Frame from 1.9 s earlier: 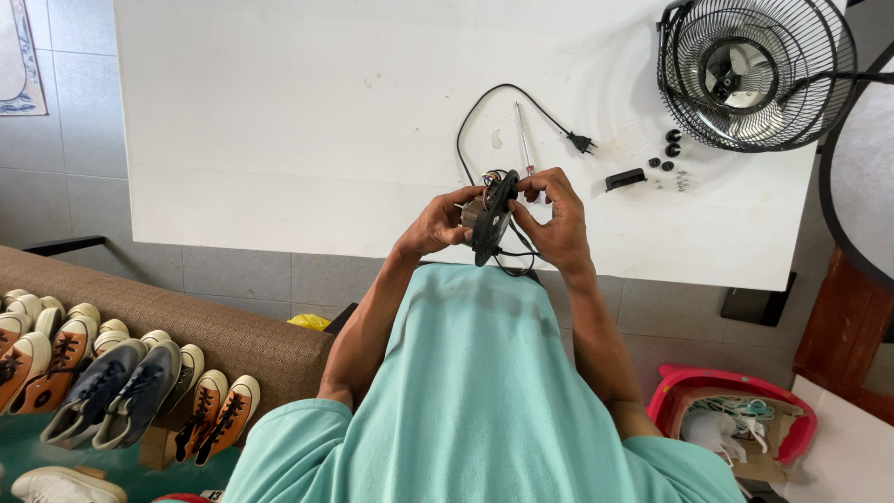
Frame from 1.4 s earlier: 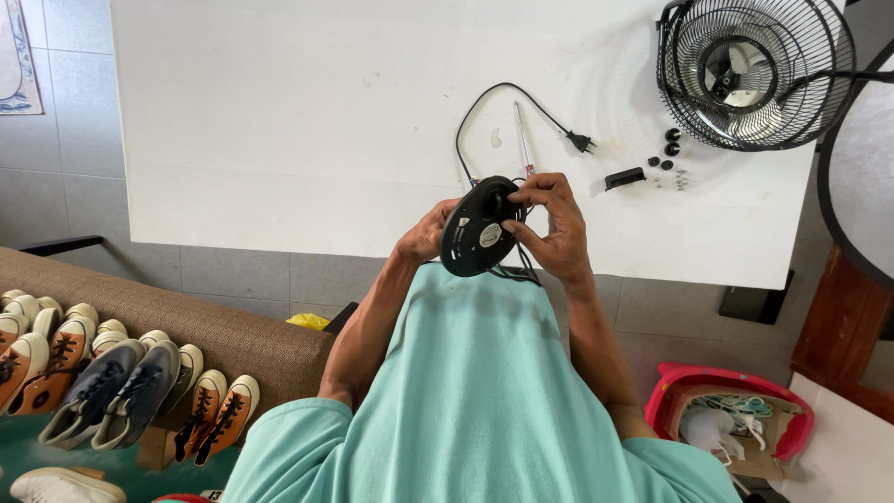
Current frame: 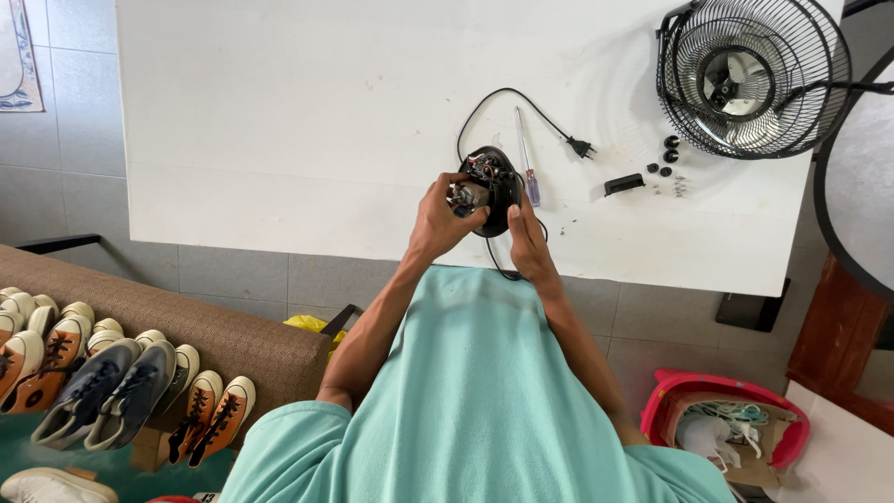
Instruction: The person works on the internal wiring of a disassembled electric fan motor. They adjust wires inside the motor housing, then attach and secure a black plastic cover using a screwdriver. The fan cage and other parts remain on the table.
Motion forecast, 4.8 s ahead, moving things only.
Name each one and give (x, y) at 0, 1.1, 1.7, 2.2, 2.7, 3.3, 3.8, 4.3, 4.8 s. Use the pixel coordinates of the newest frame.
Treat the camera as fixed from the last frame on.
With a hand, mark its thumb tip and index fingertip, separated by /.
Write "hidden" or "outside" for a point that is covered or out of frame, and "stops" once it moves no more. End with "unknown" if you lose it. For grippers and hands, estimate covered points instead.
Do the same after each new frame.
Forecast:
left hand: (486, 211)/(463, 177) (467, 195)/(440, 185) (470, 195)/(443, 185) (465, 202)/(443, 187) (458, 205)/(447, 183) (433, 185)/(430, 181) (461, 191)/(462, 178) (462, 184)/(464, 180) (523, 197)/(543, 163)
right hand: (514, 207)/(510, 180) (519, 188)/(502, 180) (509, 188)/(495, 185) (506, 195)/(507, 179) (514, 207)/(513, 196) (536, 193)/(539, 195) (499, 188)/(498, 178) (508, 184)/(510, 183) (576, 189)/(595, 172)

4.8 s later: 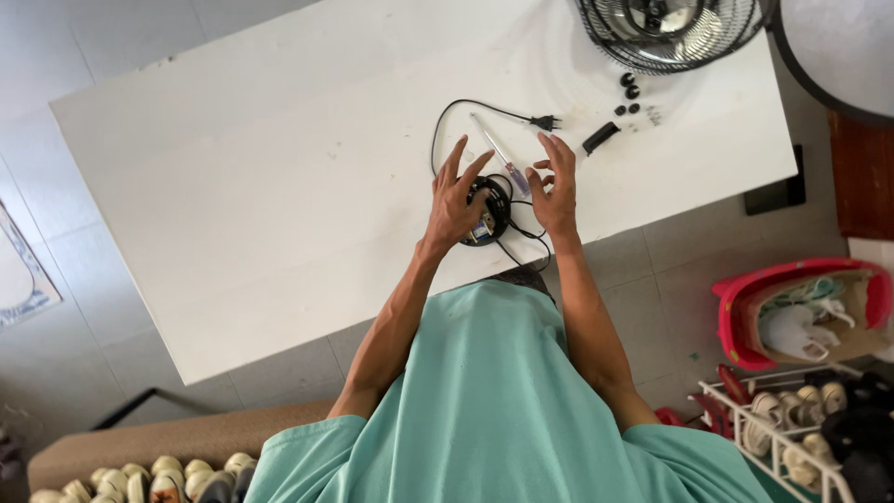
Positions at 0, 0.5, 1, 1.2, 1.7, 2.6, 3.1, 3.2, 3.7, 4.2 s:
small black plastic cover: (601, 137) (601, 137) (601, 137) (601, 137) (601, 137) (578, 119) (520, 135) (503, 139) (459, 159) (449, 167)
left hand: (484, 195)/(486, 157) (504, 198)/(505, 175) (540, 188)/(537, 160) (558, 166)/(559, 145) (574, 136)/(565, 119) (579, 123)/(564, 118) (509, 141)/(499, 131) (490, 149)/(481, 137) (438, 169)/(433, 159) (424, 175)/(419, 159)
right hand: (528, 166)/(539, 142) (569, 183)/(570, 170) (600, 163)/(598, 151) (618, 140)/(615, 128) (625, 108)/(629, 91) (615, 109)/(608, 98) (547, 126)/(541, 117) (528, 130)/(522, 121) (478, 158)/(472, 148) (464, 170)/(462, 157)

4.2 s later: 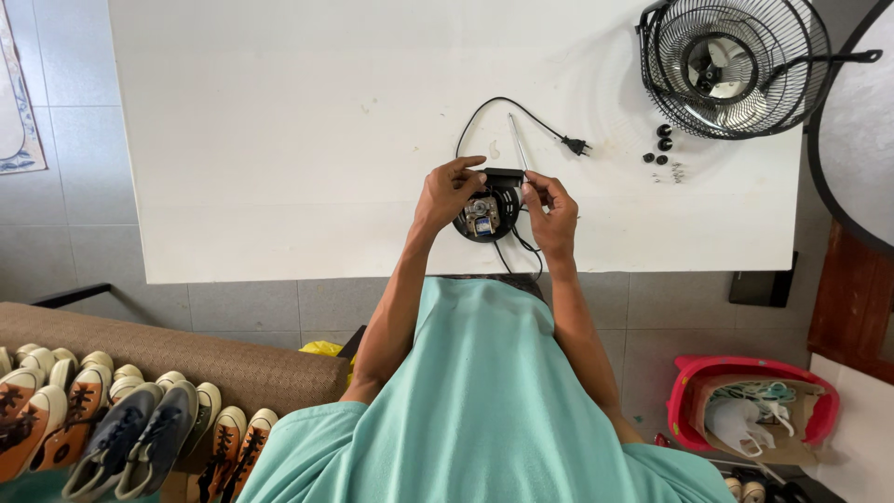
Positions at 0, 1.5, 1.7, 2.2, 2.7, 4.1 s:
small black plastic cover: (503, 177) (493, 169) (498, 170) (489, 175) stops
left hand: (483, 177)/(482, 161) (470, 170)/(470, 161) (473, 178)/(470, 167) (469, 187)/(469, 167) (463, 181)/(461, 164) (464, 189)/(462, 171)
right hand: (523, 186)/(524, 173) (508, 188)/(511, 169) (513, 185)/(511, 166) (509, 179)/(505, 165) (498, 169)/(493, 157) (510, 174)/(499, 163)

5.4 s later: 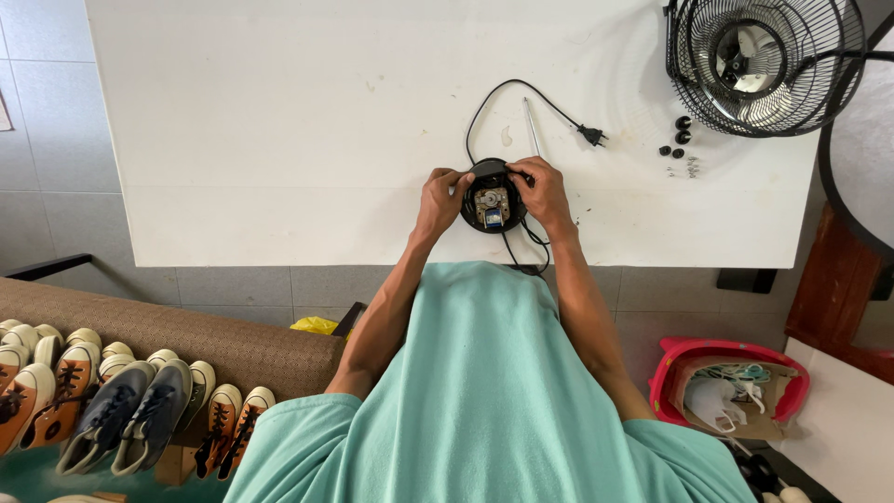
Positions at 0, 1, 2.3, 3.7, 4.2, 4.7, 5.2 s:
round black fan motor housing with power cord: (492, 198) (493, 195) (497, 206) (505, 209) stops
small black plastic cover: (489, 169) (488, 170) (500, 197) (509, 201) (514, 210) (517, 215) (517, 207)
left hand: (471, 175)/(468, 175) (472, 185)/(465, 174) (485, 208)/(477, 190) (484, 202)/(482, 183) (484, 202)/(487, 192) (492, 213)/(491, 196) (493, 207)/(493, 191)
right hand: (511, 176)/(508, 165) (514, 176)/(511, 167) (525, 198)/(521, 189) (516, 211)/(527, 191) (520, 223)/(529, 202) (525, 226)/(533, 205) (526, 220)/(532, 200)

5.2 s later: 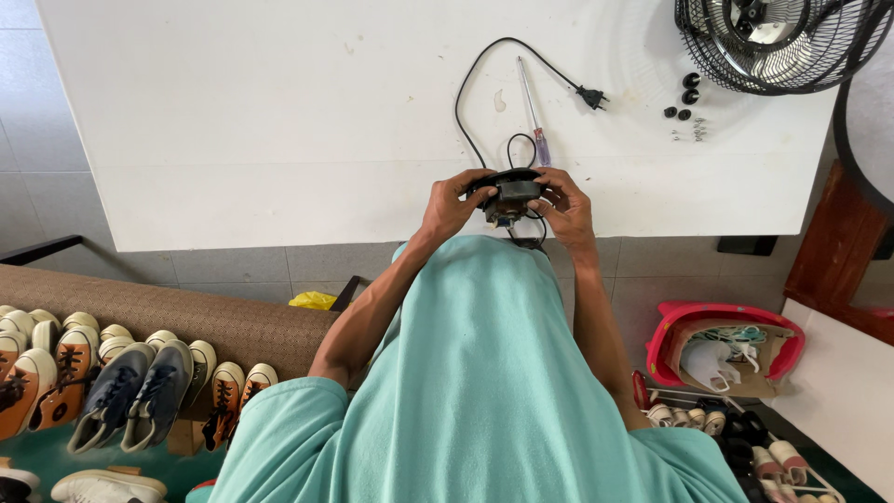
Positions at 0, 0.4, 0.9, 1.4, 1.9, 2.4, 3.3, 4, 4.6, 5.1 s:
round black fan motor housing with power cord: (508, 196) (508, 192) (502, 188) (497, 180) (482, 176) stops
small black plastic cover: (518, 190) (518, 184) (510, 177) (500, 164) (482, 154) (476, 149) stops
left hand: (492, 190)/(493, 173) (492, 184)/(490, 169) (485, 177)/(480, 163) (476, 162)/(475, 156) (458, 157)/(456, 154) (453, 154)/(459, 137) (468, 154)/(466, 136) (467, 155)/(474, 132) stops
right hand: (528, 203)/(534, 182) (527, 197)/(538, 174) (526, 189)/(534, 171) (519, 170)/(523, 157) (506, 156)/(503, 149) (506, 158)/(500, 148) (512, 164)/(503, 146) (512, 161)/(502, 145) (505, 160)/(501, 141) (502, 155)/(498, 139)

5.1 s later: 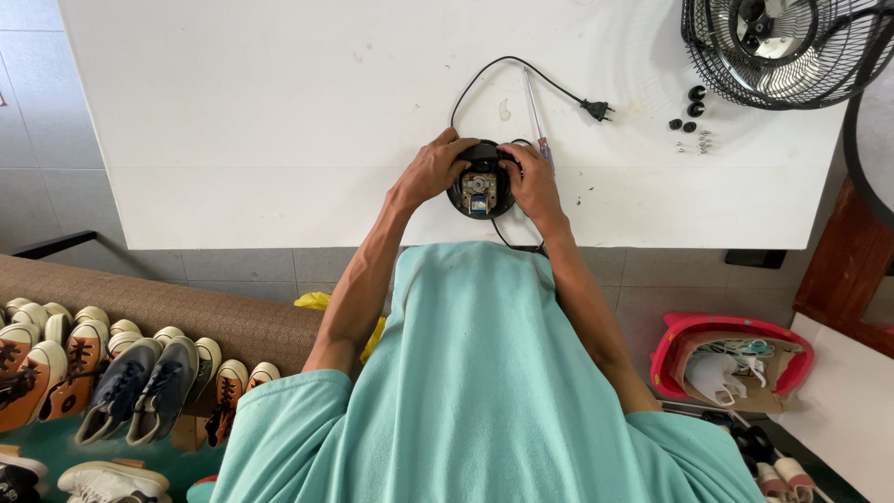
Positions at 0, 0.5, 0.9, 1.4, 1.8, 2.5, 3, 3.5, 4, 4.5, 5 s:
small black plastic cover: (482, 151) (481, 151) (481, 152) (486, 154) (486, 154) (487, 151) (482, 152) (480, 166) (483, 179) (485, 180) (482, 159)
left hand: (465, 164)/(475, 141) (466, 165)/(476, 140) (469, 168)/(478, 140) (472, 155)/(476, 143) (471, 155)/(475, 145) (474, 154)/(476, 143) (473, 156)/(476, 141) (468, 170)/(467, 136) (476, 192)/(474, 161) (477, 195)/(475, 163) (476, 164)/(470, 146)
right hand: (505, 163)/(501, 146) (506, 162)/(502, 151) (509, 161)/(503, 153) (517, 155)/(509, 149) (490, 162)/(495, 147) (519, 159)/(511, 146) (515, 167)/(510, 148) (512, 171)/(507, 152) (508, 182)/(501, 160) (491, 195)/(494, 163) (497, 163)/(495, 147)

